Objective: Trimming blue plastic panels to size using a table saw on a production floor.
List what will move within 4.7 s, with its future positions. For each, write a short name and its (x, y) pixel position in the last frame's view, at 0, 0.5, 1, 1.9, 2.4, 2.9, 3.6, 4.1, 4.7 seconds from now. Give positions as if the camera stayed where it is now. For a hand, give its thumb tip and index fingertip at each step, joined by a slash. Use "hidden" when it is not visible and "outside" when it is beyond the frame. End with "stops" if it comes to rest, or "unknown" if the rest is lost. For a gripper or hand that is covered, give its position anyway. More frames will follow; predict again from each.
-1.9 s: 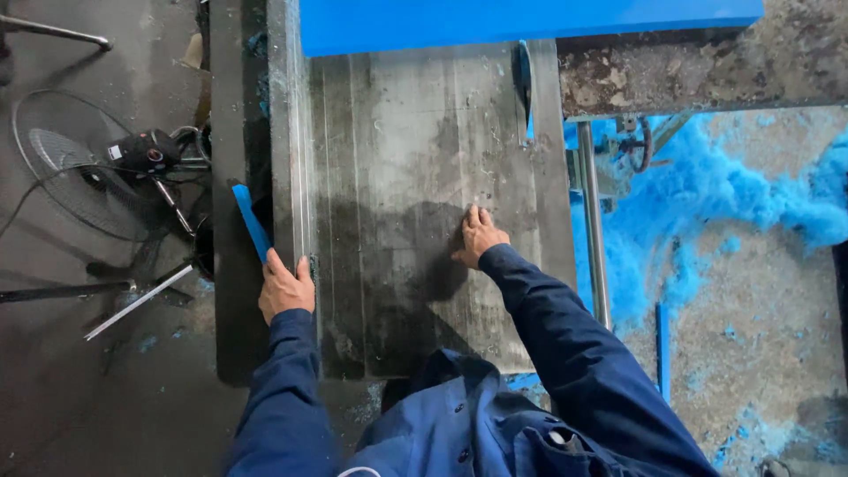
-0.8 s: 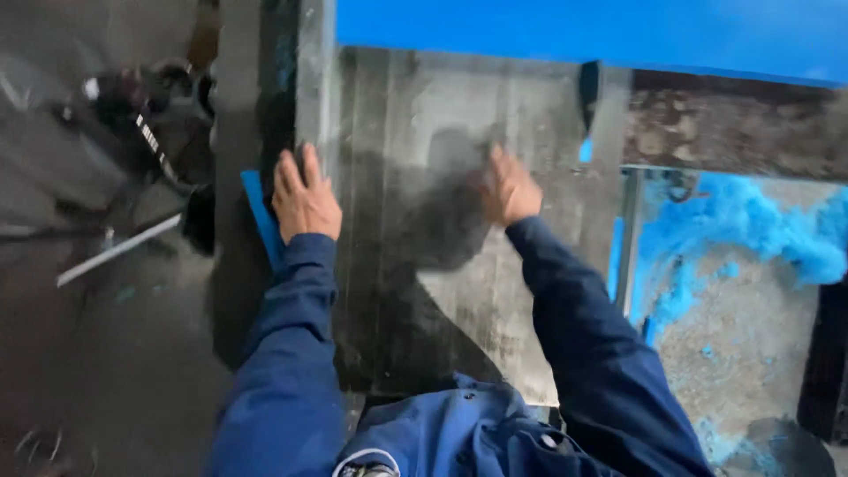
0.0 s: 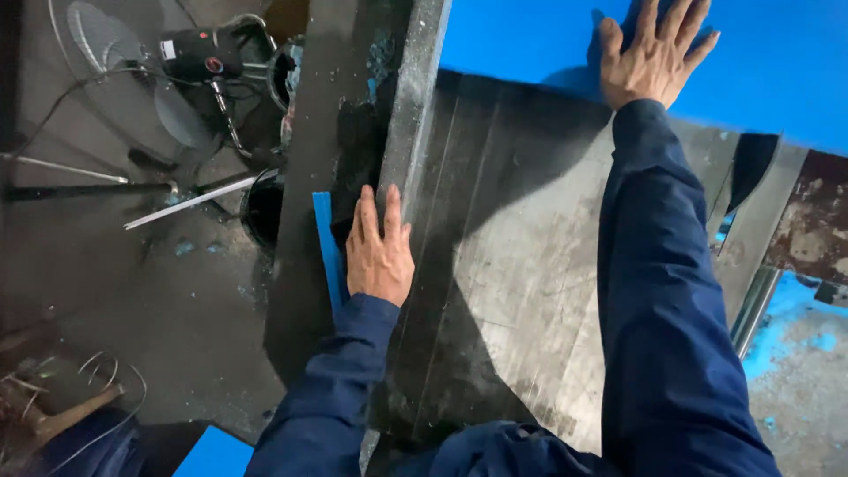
blue plastic panel: (596, 46) (597, 62) (609, 56) (593, 93) (580, 135) (573, 171) (571, 219) (569, 248) (558, 277)
left hand: (407, 228)/(392, 188) (408, 226)/(390, 187) (420, 226)/(394, 183) (552, 69)/(541, 22) (544, 101)/(529, 67) (535, 134)/(520, 102) (526, 174)/(516, 132) (519, 200)/(512, 156) (506, 233)/(500, 187)
right hand: (606, 23)/outside (600, 35)/outside (597, 39)/outside (583, 76)/(636, 40) (576, 105)/(625, 73) (567, 135)/(613, 105) (554, 179)/(605, 147) (547, 202)/(598, 170) (534, 234)/(585, 202)

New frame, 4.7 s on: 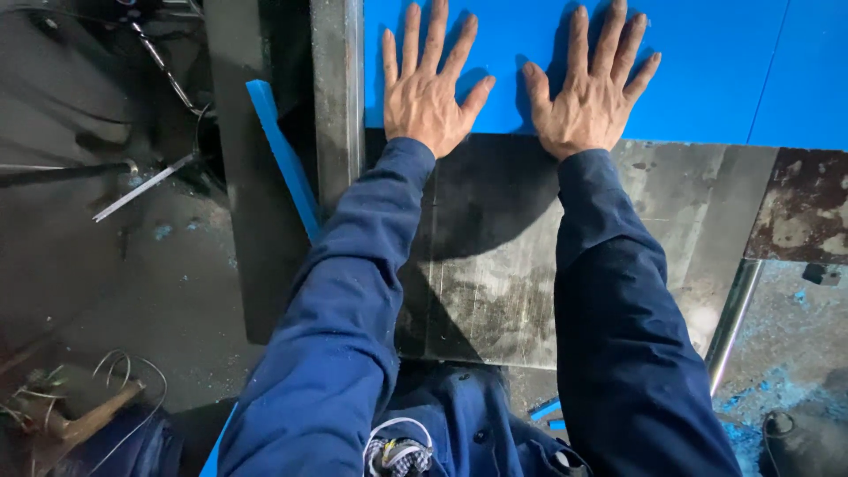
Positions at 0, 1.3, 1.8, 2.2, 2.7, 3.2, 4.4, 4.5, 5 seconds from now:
blue plastic panel: (563, 66) (556, 159) (572, 311) (593, 356) (666, 366) outside outside stops
left hand: (489, 79)/(471, 14) (480, 195)/(465, 140) (472, 355)/(460, 316) (421, 344)/(376, 313) (442, 324)/(398, 305) (706, 316)/(667, 283) (353, 235)/(312, 217) (356, 225)/(308, 199) (361, 220)/(304, 186)
right hand: (524, 67)/(583, 9) (508, 184)/(564, 137) (506, 349)/(546, 312) (662, 390)/(697, 389) (702, 407)/(682, 404) outside (593, 338)/(635, 297) (592, 337)/(633, 294) (590, 330)/(625, 290)

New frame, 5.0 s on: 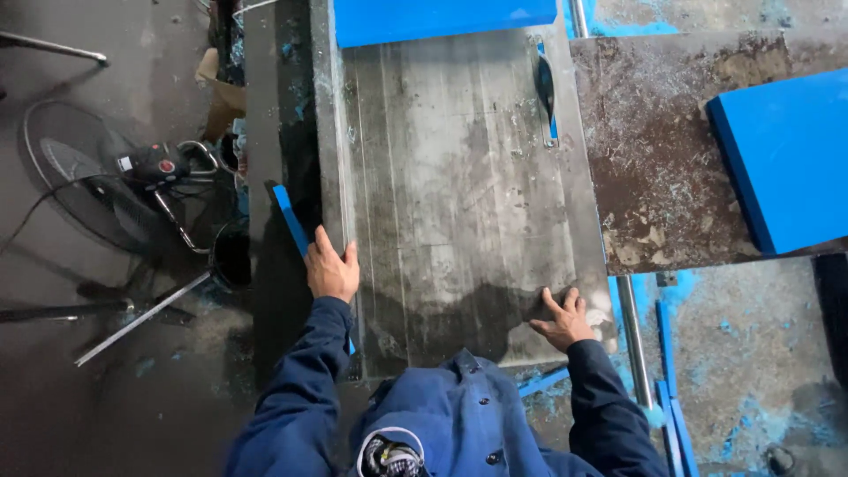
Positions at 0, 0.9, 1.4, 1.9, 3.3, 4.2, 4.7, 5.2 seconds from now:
blue plastic panel: (444, 17) (444, 17) (444, 17) (444, 17) (444, 17) (444, 17) (376, 4) outside
left hand: (353, 243)/(317, 224) (353, 240)/(317, 222) (353, 240)/(317, 224) (352, 241)/(317, 225) (350, 235)/(318, 223) (353, 227)/(322, 216) (349, 219)/(318, 207) (382, 139)/(370, 112)
right hand: (530, 324)/(544, 288) (532, 318)/(544, 285) (533, 312)/(544, 285) (535, 312)/(544, 285) (469, 268)/(464, 226) (439, 146)/(445, 121) (418, 38)/(427, 20) (410, 42)/(427, 18)

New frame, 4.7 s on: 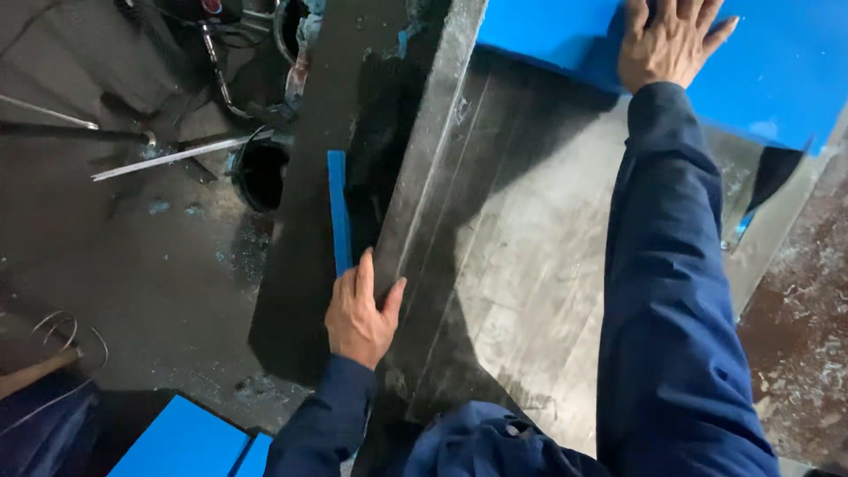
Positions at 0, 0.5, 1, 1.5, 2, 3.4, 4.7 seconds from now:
blue plastic panel: (656, 56) (679, 37) (687, 65) (675, 119) (660, 192) (621, 394) outside
narrow blue plastic offcut strip: hidden hidden hidden (805, 205) (805, 205) (805, 205) (691, 270)
left hand: (401, 279)/(366, 248) (496, 195)/(500, 158) (582, 61)/(583, 2) (569, 104)/(568, 46) (551, 152)/(550, 96) (497, 283)/(497, 239) (395, 439)/(364, 408)
right hand: (633, 3)/outside (618, 14)/outside (602, 48)/(658, 9) (585, 88)/(639, 53) (567, 136)/(619, 102) (506, 277)/(548, 249) (720, 445)/(724, 444)

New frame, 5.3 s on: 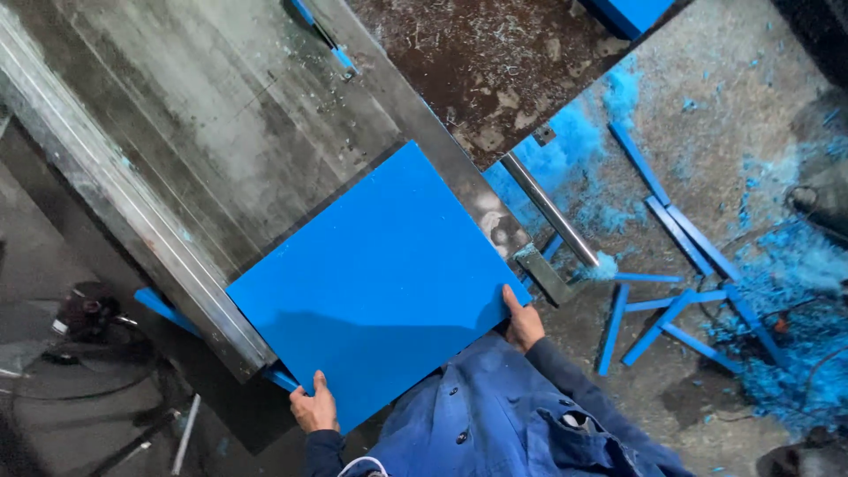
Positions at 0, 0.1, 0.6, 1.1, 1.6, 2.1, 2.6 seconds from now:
blue plastic panel: (378, 285) (382, 285) (503, 200) (603, 3) (650, 7) outside (636, 31)
left hand: (318, 371)/(300, 387) (318, 371)/(302, 388) (406, 269)/(408, 281) (540, 90)/(512, 107) (554, 107)/(539, 117) (569, 104)/(554, 96) (545, 117)/(525, 106)
right hand: (512, 290)/(504, 295) (512, 287)/(504, 287) (652, 197)/(647, 202) (654, 90)/(650, 88) (679, 102)/(670, 112) (693, 106)/(691, 117) (662, 141)/(635, 153)

